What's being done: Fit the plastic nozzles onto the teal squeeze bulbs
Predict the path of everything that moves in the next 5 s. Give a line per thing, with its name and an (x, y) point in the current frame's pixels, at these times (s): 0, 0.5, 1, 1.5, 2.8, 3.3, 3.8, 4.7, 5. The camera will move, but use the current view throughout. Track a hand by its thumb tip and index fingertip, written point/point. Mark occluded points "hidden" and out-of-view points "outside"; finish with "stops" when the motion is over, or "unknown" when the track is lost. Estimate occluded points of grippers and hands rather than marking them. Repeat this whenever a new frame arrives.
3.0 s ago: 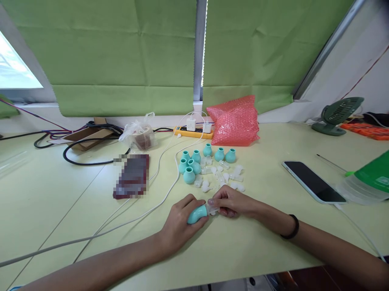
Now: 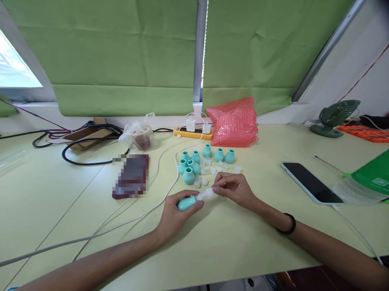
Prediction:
teal squeeze bulb: (187, 203) (187, 203) (188, 207) (189, 210) (189, 205) (188, 205) (188, 206) (249, 158) (245, 157)
clear plastic connector: (199, 197) (199, 197) (200, 201) (201, 205) (202, 198) (202, 198) (201, 199) (252, 148) (249, 149)
white nozzle tip: (208, 193) (207, 194) (207, 197) (208, 201) (211, 193) (209, 193) (209, 194) (255, 142) (252, 144)
right hand: (214, 190)/(212, 190) (210, 192)/(210, 194) (213, 197)/(207, 196) (212, 203)/(207, 199) (214, 201)/(209, 190) (212, 196)/(206, 188) (211, 196)/(204, 190) (250, 143)/(253, 140) (247, 148)/(250, 144)

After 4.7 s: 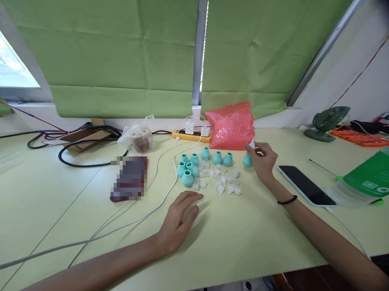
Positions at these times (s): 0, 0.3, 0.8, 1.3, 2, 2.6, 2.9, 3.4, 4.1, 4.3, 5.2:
left hand: (196, 206)/(207, 200) (196, 207)/(205, 203) (195, 213)/(206, 208) (196, 215)/(207, 213) (195, 215)/(206, 214) (198, 206)/(203, 199) (199, 204)/(202, 202) (199, 203)/(198, 204) (199, 204)/(199, 206) (198, 204)/(198, 206) (197, 207)/(195, 209)
right hand: (248, 147)/(251, 143) (245, 152)/(248, 147) (230, 167)/(234, 155) (208, 199)/(199, 180) (216, 192)/(215, 196) (204, 202)/(202, 203) (203, 204)/(200, 205) (203, 202)/(199, 198) (205, 199)/(203, 198) (206, 196)/(202, 194) (202, 196)/(200, 192)

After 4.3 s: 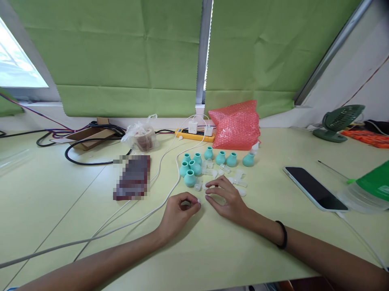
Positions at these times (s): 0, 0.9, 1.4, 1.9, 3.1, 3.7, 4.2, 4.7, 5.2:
clear plastic connector: (198, 186) hidden hidden (210, 206) (208, 204) stops
left hand: (200, 204)/(200, 207) (200, 207)/(197, 209) (201, 204)/(200, 203) (199, 199)/(198, 196) (204, 208)/(207, 201) (205, 208)/(207, 203) (200, 205)/(204, 199) (199, 210)/(207, 196) (198, 211)/(206, 196)
right hand: (208, 197)/(205, 194) (205, 196)/(202, 192) (209, 192)/(207, 187) (206, 212)/(206, 202) (206, 211)/(204, 200) (206, 214)/(204, 197) (205, 216)/(204, 197) (206, 210)/(204, 198) (205, 209)/(206, 200)

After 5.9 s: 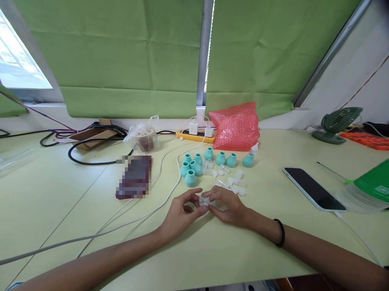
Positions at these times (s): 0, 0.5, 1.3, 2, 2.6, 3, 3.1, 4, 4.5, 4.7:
clear plastic connector: (204, 201) (201, 199) (201, 199) (201, 200) (197, 195) stops
left hand: (208, 207)/(204, 191) (206, 206)/(203, 195) (204, 204)/(204, 194) (205, 205)/(203, 197) (199, 199)/(202, 192) (201, 200)/(202, 193) (200, 199)/(201, 193) (200, 199)/(198, 195) (201, 200)/(201, 197) (200, 200)/(198, 195)
right hand: (209, 206)/(209, 204) (209, 205)/(205, 199) (209, 202)/(205, 196) (214, 203)/(209, 186) (218, 190)/(216, 179) (219, 188)/(215, 181) (221, 190)/(214, 182) (215, 188)/(208, 181) stops

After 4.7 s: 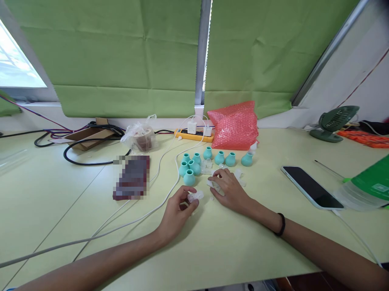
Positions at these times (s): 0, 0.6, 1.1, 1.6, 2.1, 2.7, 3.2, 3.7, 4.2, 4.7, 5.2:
clear plastic connector: (195, 196) (195, 198) (191, 195) (195, 198) (197, 200) (198, 204) (199, 207) (193, 198) (196, 204) (200, 202) (201, 208)
teal squeeze bulb: (189, 178) (189, 179) (214, 182) (213, 200) (214, 204) (216, 207) (216, 208) (210, 205) (187, 211) (190, 212) (190, 214)
white nozzle tip: hidden hidden hidden hidden hidden hidden hidden hidden (211, 186) (209, 196) (209, 203)
left hand: (199, 200)/(197, 195) (198, 200)/(196, 195) (194, 196)/(193, 194) (194, 198)/(197, 193) (201, 200)/(195, 197) (205, 208)/(202, 204) (208, 216)/(204, 210) (202, 202)/(200, 197) (200, 209)/(203, 204) (202, 209)/(201, 202) (203, 211)/(206, 201)
right hand: (213, 187)/(209, 181) (191, 177)/(192, 172) (219, 178)/(219, 175) (204, 206)/(205, 194) (207, 206)/(206, 199) (213, 206)/(207, 202) (210, 217)/(206, 212) (207, 209)/(202, 193) (211, 189)/(209, 183) (212, 199)/(207, 192) (212, 206)/(205, 205)

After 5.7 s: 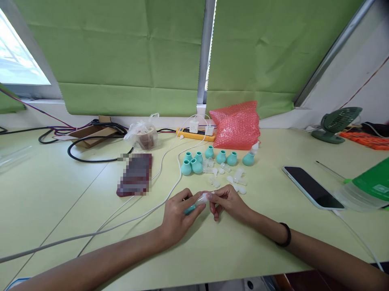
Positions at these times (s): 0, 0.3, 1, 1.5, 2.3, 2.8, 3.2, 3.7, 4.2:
clear plastic connector: (200, 201) (220, 185) (264, 158) stops
teal squeeze bulb: (190, 209) (208, 198) (257, 166) stops
white nozzle tip: (206, 197) (226, 179) (250, 164) (268, 154) stops
left hand: (202, 204)/(205, 195) (203, 204)/(205, 184) (199, 204)/(208, 197) (199, 207)/(209, 200) (202, 201)/(206, 193) (203, 206)/(205, 202) (203, 205)/(203, 197) (203, 204)/(203, 201) (203, 203)/(202, 194)
right hand: (208, 196)/(210, 210) (230, 173)/(228, 179) (266, 146)/(267, 153) (235, 167)/(233, 162) (209, 200)/(204, 188) (226, 191)/(220, 191) (216, 194)/(213, 194) (208, 202)/(202, 201) (208, 203)/(202, 202)

